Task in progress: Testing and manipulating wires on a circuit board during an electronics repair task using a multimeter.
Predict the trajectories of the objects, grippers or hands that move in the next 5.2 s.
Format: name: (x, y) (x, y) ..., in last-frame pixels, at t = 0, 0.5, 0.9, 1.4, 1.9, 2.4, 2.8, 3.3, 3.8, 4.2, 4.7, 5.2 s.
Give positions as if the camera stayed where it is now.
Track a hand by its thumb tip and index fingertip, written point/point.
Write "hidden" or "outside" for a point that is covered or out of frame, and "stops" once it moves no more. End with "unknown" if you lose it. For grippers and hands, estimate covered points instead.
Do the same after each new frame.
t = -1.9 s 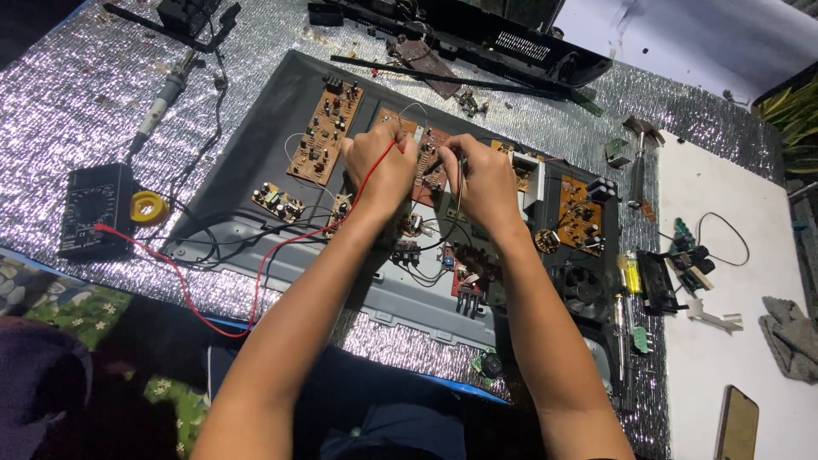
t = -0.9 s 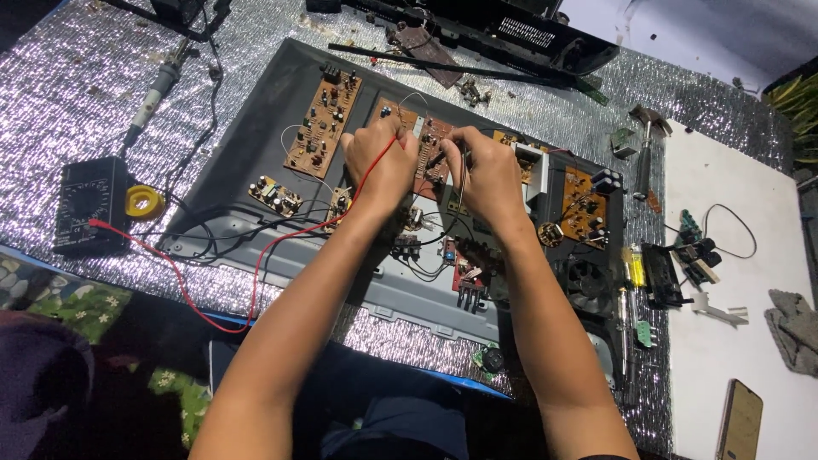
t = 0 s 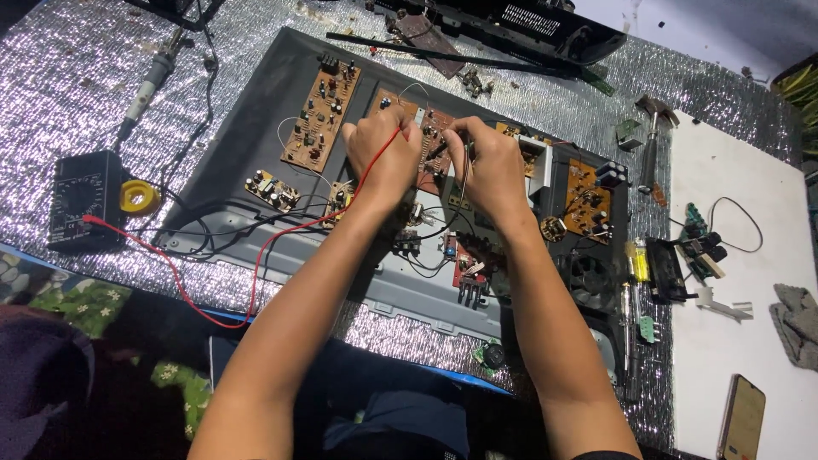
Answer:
left hand: (409, 126)/(407, 143) (410, 127)/(404, 145) (409, 121)/(405, 139) (408, 122)/(403, 140) (408, 122)/(403, 140) (408, 119)/(404, 139) (409, 121)/(404, 139) (409, 121)/(404, 139) (399, 119)/(402, 133) (401, 119)/(403, 135) (402, 118)/(402, 131) (405, 116)/(408, 125)

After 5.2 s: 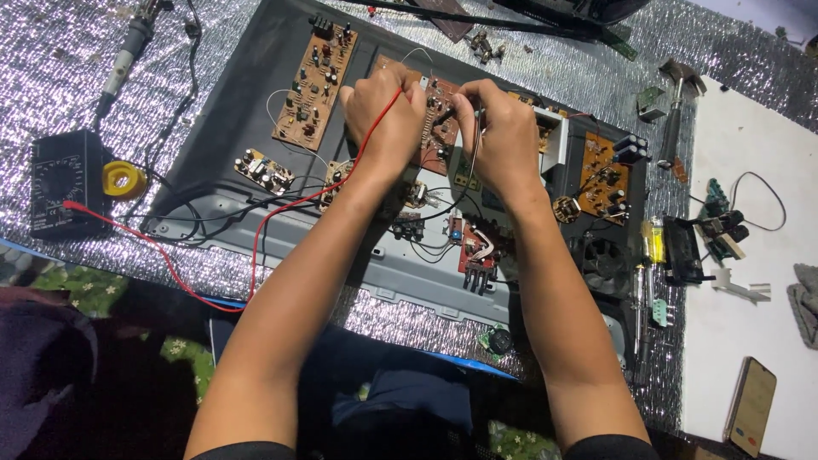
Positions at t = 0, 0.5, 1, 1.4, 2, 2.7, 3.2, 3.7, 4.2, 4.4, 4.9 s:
black multimeter probe with lead: (447, 114) (447, 114) (445, 115) (447, 110) (445, 111) (446, 108) (451, 104) (457, 104) (456, 94) stops

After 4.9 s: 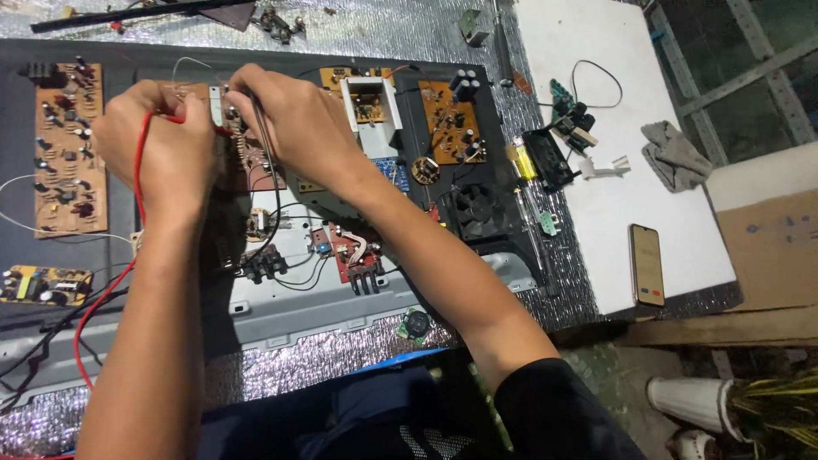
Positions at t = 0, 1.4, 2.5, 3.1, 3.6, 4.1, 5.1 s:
red multimeter probe with lead: (176, 119) (164, 106) (176, 116) (168, 106) stops
black multimeter probe with lead: (235, 107) (226, 117) stops
left hand: (179, 108)/(184, 120) (175, 98)/(181, 128) (181, 104)/(182, 134) (174, 93)/(175, 125) (179, 99)/(187, 125) (178, 90)/(180, 123) (175, 100)/(179, 129)

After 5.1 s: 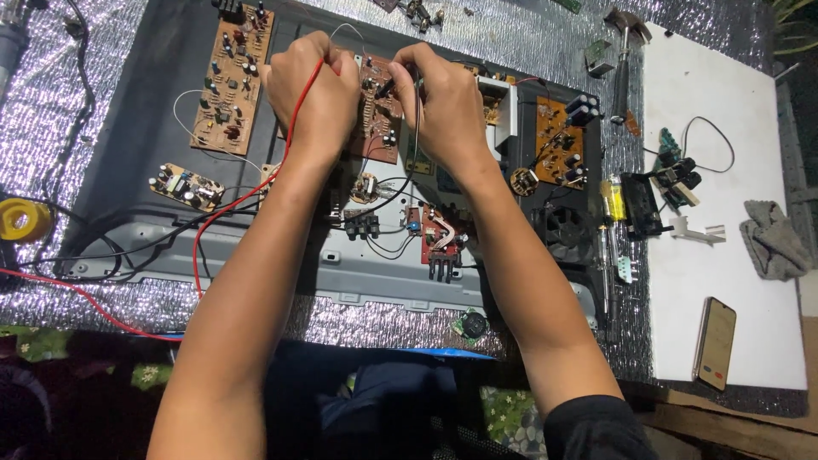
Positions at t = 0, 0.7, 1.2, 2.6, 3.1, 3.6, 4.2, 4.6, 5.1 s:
left hand: (333, 58)/(330, 84) (337, 51)/(328, 79) (334, 53)/(331, 78) (338, 44)/(331, 71) (339, 43)/(332, 71) (340, 47)/(334, 72) (341, 45)/(335, 70) (345, 44)/(339, 68) (345, 45)/(342, 59)

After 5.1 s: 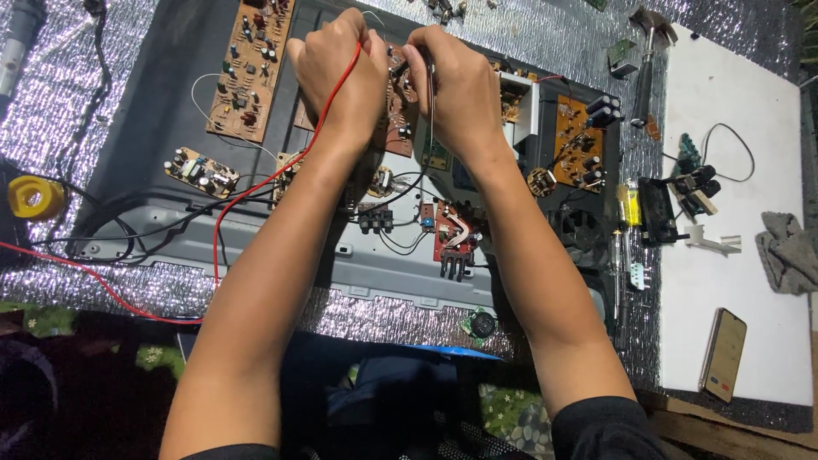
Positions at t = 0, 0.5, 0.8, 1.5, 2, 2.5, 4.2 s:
red multimeter probe with lead: (362, 42) (352, 11) (356, 18) (360, 23) (356, 19) (357, 18) (377, 22)
black multimeter probe with lead: (401, 66) (407, 55) (412, 55) (413, 55) (413, 52) (413, 52) (421, 56)
left hand: (367, 33)/(363, 48) (351, 7)/(351, 29) (359, 20)/(359, 42) (369, 22)/(365, 42) (360, 21)/(362, 42) (361, 20)/(363, 31) (375, 26)/(378, 42)
right hand: (407, 48)/(412, 52) (418, 32)/(421, 36) (422, 32)/(427, 37) (423, 32)/(424, 37) (422, 29)/(425, 36) (423, 30)/(424, 35) (433, 32)/(435, 39)

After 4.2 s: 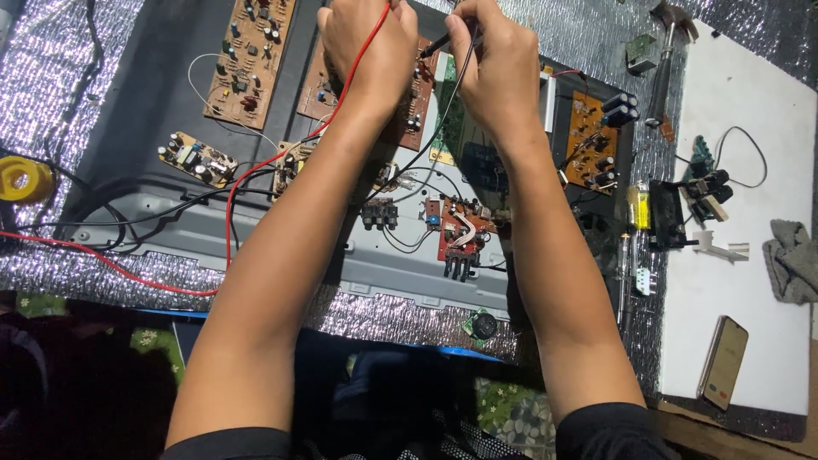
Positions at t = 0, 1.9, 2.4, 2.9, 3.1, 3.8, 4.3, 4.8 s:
red multimeter probe with lead: (389, 5) hidden (383, 24) (385, 35) stops
black multimeter probe with lead: (436, 45) (443, 38) (438, 60) (437, 68) stops
right hand: (450, 19)/(451, 26) (457, 16)/(460, 9) (453, 35)/(457, 45) (448, 46)/(452, 53) stops

